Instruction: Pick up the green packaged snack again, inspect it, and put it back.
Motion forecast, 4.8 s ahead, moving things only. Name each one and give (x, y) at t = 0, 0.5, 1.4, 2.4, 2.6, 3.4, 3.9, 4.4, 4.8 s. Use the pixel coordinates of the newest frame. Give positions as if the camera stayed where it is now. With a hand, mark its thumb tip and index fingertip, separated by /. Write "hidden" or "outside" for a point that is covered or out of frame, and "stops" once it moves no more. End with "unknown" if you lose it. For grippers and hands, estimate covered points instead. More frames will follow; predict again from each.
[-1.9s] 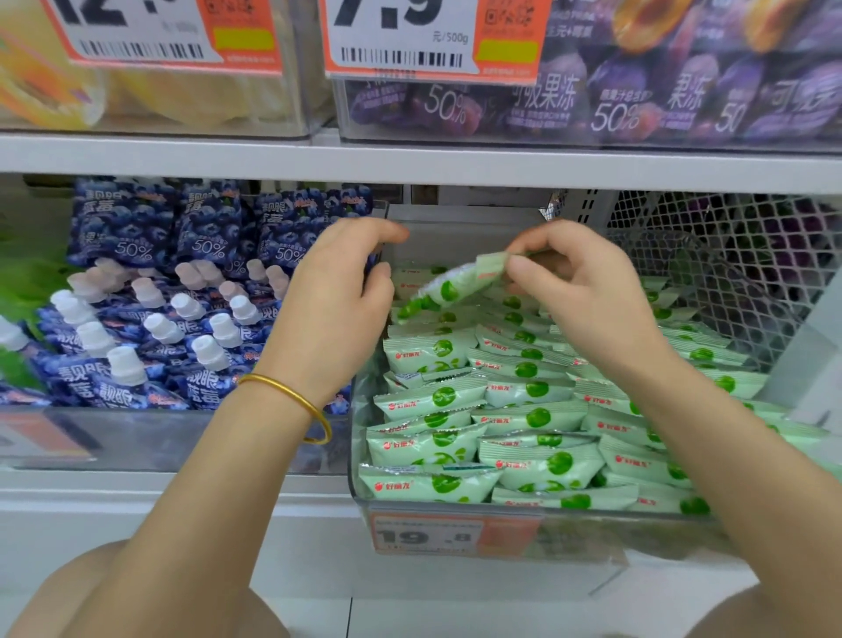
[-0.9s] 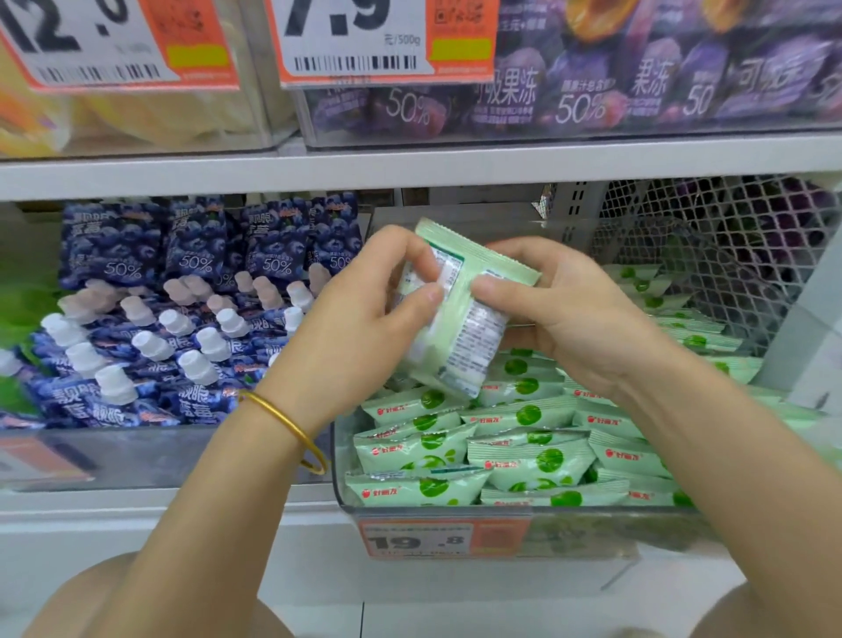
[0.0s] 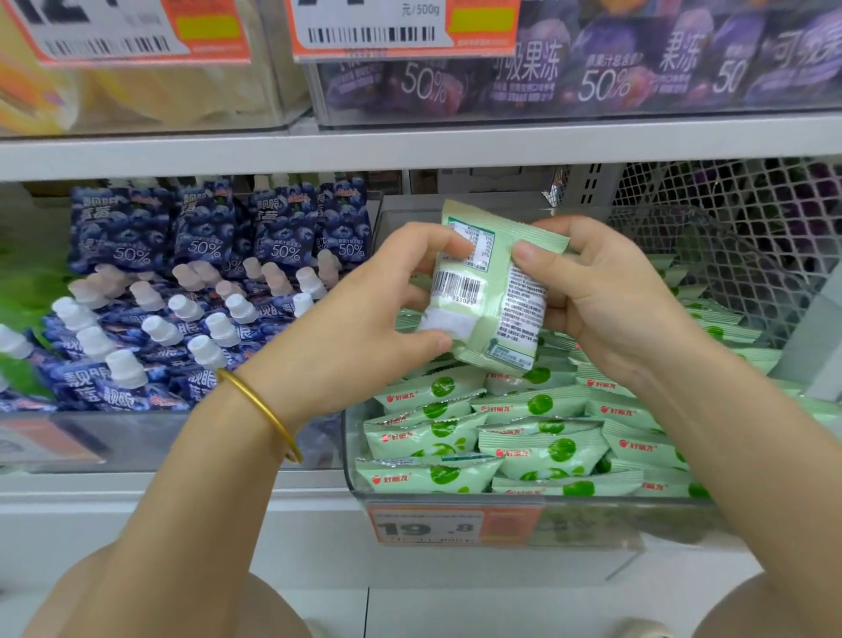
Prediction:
green snack packet: (491, 287) (461, 271) (436, 249) (417, 282) stops
green snack packet: hidden hidden hidden hidden (403, 261) (462, 257) (573, 317) (497, 270) (485, 275)
left hand: (458, 337)/(483, 253) (441, 298)/(463, 243) (377, 282)/(394, 215) (379, 285)/(394, 227) (381, 283)/(396, 226) (365, 239)/(388, 196) (544, 310)/(499, 220) (490, 316)/(498, 222) (469, 349)/(478, 221)
right hand: (510, 247)/(516, 235) (521, 214)/(484, 226) (451, 236)/(460, 234) (413, 267)/(428, 269) (437, 257)/(431, 258) (516, 239)/(509, 229) (538, 253)/(555, 251) (511, 261)/(538, 183) (494, 325)/(530, 177)

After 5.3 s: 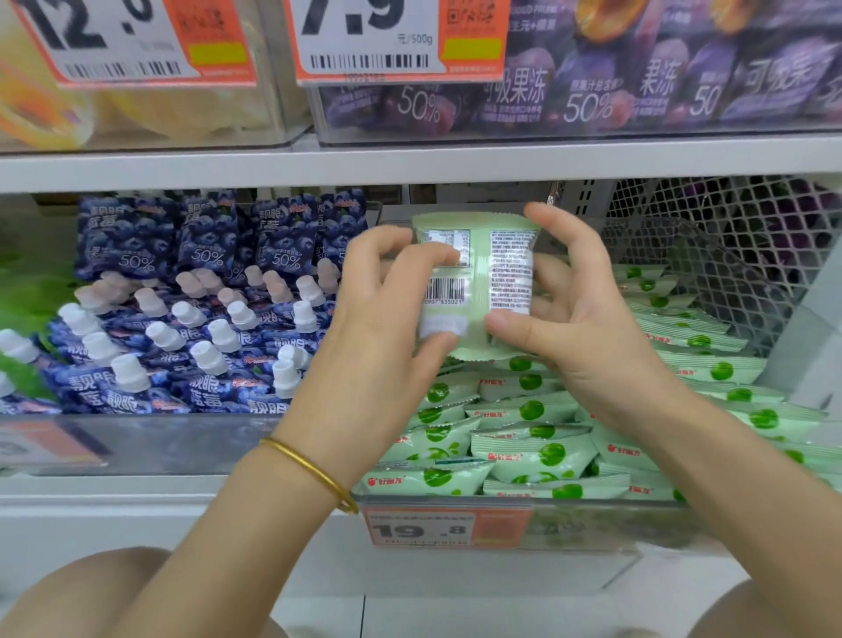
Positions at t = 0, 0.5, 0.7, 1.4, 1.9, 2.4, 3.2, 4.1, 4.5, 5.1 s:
green snack packet: (474, 283) (444, 269) (472, 278) (427, 247) (418, 264) (408, 277) stops
green snack packet: hidden hidden hidden hidden hidden hidden hidden (643, 451) (531, 391) (523, 406)
left hand: (453, 332)/(459, 256) (467, 309)/(470, 251) (471, 318)/(495, 265) (409, 304)/(380, 214) (402, 303)/(382, 220) (405, 303)/(384, 222) (404, 302)/(384, 219) (514, 345)/(509, 248) (478, 359)/(476, 273) (478, 424)/(472, 266)
right hand: (479, 323)/(522, 209) (483, 310)/(487, 219) (484, 316)/(489, 215) (440, 252)/(447, 228) (424, 277)/(423, 261) (403, 287)/(405, 268) (437, 248)/(433, 254) (542, 325)/(538, 284) (522, 382)/(529, 251) (540, 395)/(525, 252)

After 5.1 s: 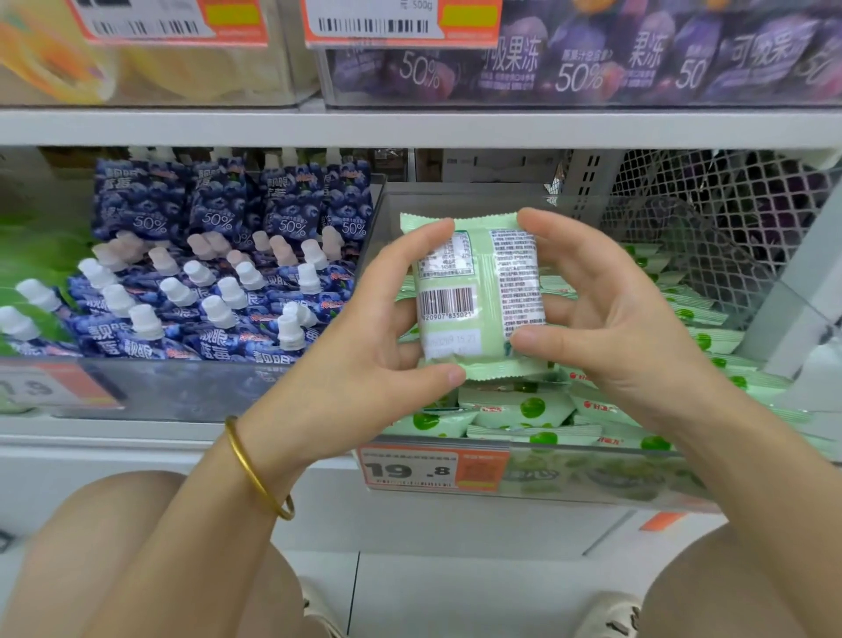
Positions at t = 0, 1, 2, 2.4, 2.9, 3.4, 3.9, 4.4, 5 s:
green snack packet: (476, 296) (466, 259) (494, 273) (472, 264) (424, 183) (406, 222) (395, 231) hidden hidden
left hand: (463, 369)/(464, 225) (486, 330)/(492, 253) (477, 300)/(447, 249) (456, 295)/(444, 236) (395, 273)/(381, 193) (397, 274)/(384, 190) (396, 271)/(382, 190) (391, 262)/(380, 191) (490, 344)/(515, 328)
right hand: (518, 341)/(514, 215) (535, 267)/(515, 207) (523, 266)/(510, 265) (518, 267)/(491, 270) (455, 192)/(465, 155) (428, 233)/(424, 207) (431, 236)/(423, 232) (474, 225)/(460, 219) (522, 437)/(527, 424)

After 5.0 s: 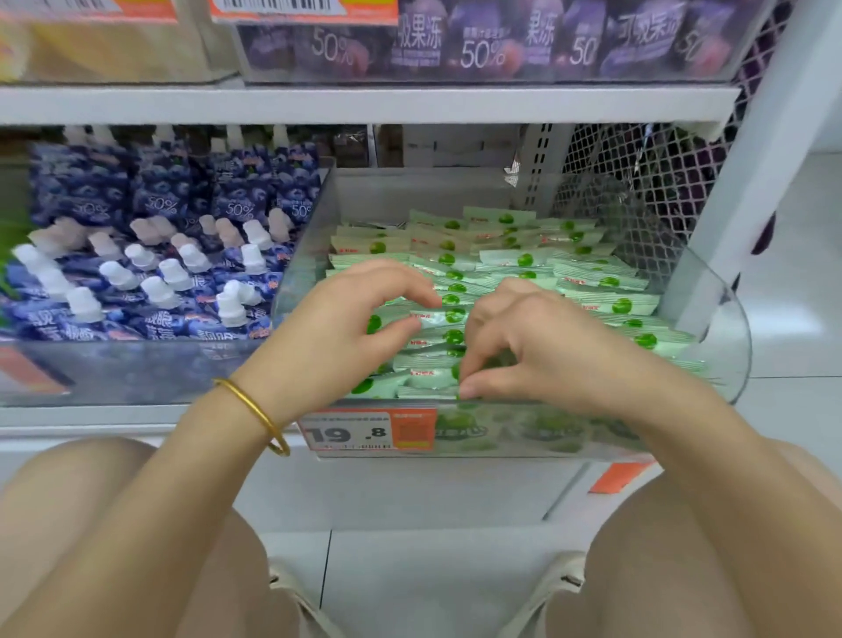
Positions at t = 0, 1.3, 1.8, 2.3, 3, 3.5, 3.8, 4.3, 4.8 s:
green snack packet: (454, 399) (471, 324) (459, 265) (433, 255) (444, 246) (403, 214) (425, 240) stops
left hand: (419, 311)/(441, 296) (405, 341)/(435, 330) (397, 242)/(425, 252) (414, 257)/(424, 251) (399, 279)/(407, 227) (396, 268)/(412, 224) (410, 311)/(416, 230) (415, 321)/(421, 227) (383, 270)/(388, 224)
right hand: (448, 396)/(454, 384) (513, 254)/(508, 269) (487, 186)/(488, 203) (461, 191)/(454, 231) (482, 194)/(464, 211) (470, 201)/(463, 191) (458, 207)/(440, 217) (459, 206)/(445, 220) (483, 190)/(454, 204)

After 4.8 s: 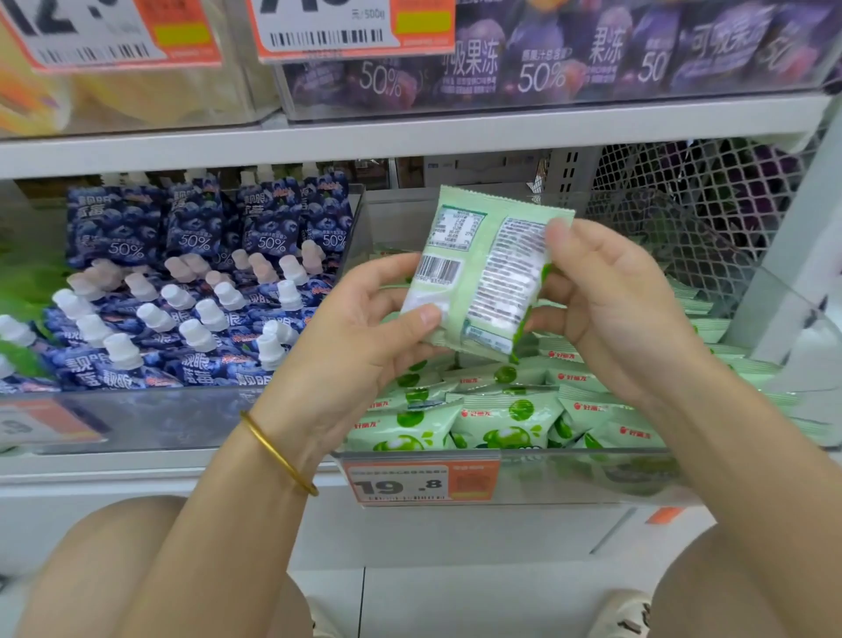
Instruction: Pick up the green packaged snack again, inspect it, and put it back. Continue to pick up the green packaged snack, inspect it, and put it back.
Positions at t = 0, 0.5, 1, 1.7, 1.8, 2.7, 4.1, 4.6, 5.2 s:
green snack packet: (484, 274) (522, 276) (547, 374) (517, 439) stops
green snack packet: (507, 418) (507, 418) (507, 418) (507, 418) (507, 418) (507, 418) (465, 291) (484, 289) (463, 255)
left hand: (437, 310)/(436, 258) (425, 295)/(433, 289) (448, 412)/(445, 414) (442, 402)/(437, 407) (443, 404)/(440, 406) (492, 414)/(480, 406) (455, 320)/(435, 256) (458, 329)/(441, 258) (441, 293)/(454, 256)
right hand: (544, 221)/(510, 235) (545, 286)/(543, 260) (555, 369)/(544, 336) (480, 432)/(476, 420) (484, 433)/(481, 410) (498, 386)/(501, 381) (488, 259)/(484, 249) (501, 256)/(511, 253) (539, 207)/(495, 231)

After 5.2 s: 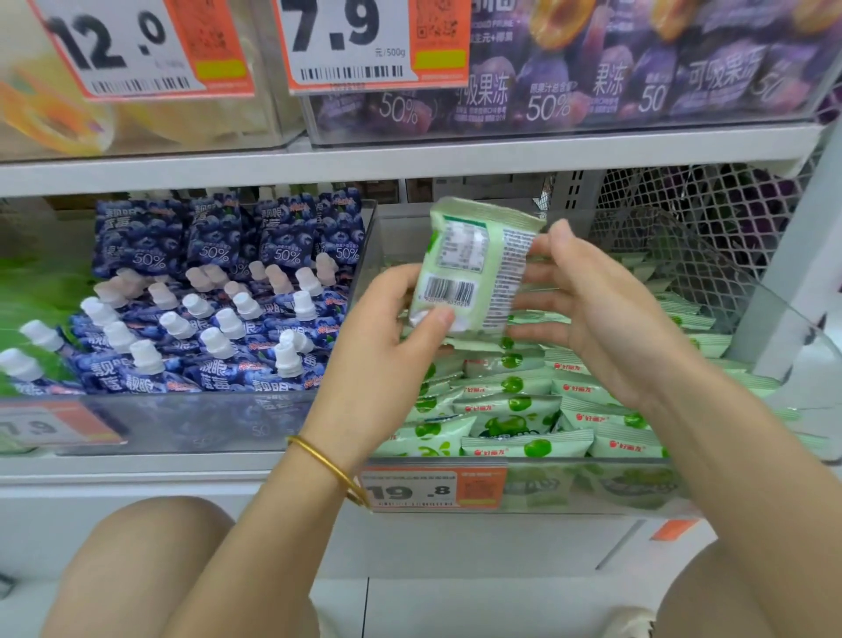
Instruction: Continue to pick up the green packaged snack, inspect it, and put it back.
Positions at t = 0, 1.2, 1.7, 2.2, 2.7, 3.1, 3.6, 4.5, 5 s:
green snack packet: (474, 270) (477, 282) (531, 305) (545, 390) (515, 426) stops
green snack packet: (507, 413) (507, 413) (507, 413) (507, 413) (507, 413) (507, 413) (507, 413) (517, 318) (508, 297)
left hand: (452, 305)/(465, 271) (427, 301)/(436, 277) (448, 344)/(443, 343) (460, 405)/(450, 411) (486, 405)/(481, 387) (497, 410)/(490, 392) (500, 417)/(493, 408) (474, 360)/(470, 352) (479, 350)/(453, 282)
right hand: (546, 225)/(503, 247) (530, 266)/(508, 240) (555, 302)/(553, 270) (535, 385)/(532, 349) (500, 420)/(492, 389) (514, 420)/(509, 391) (513, 423)/(524, 410) (536, 258)/(540, 267) (547, 252)/(544, 264)

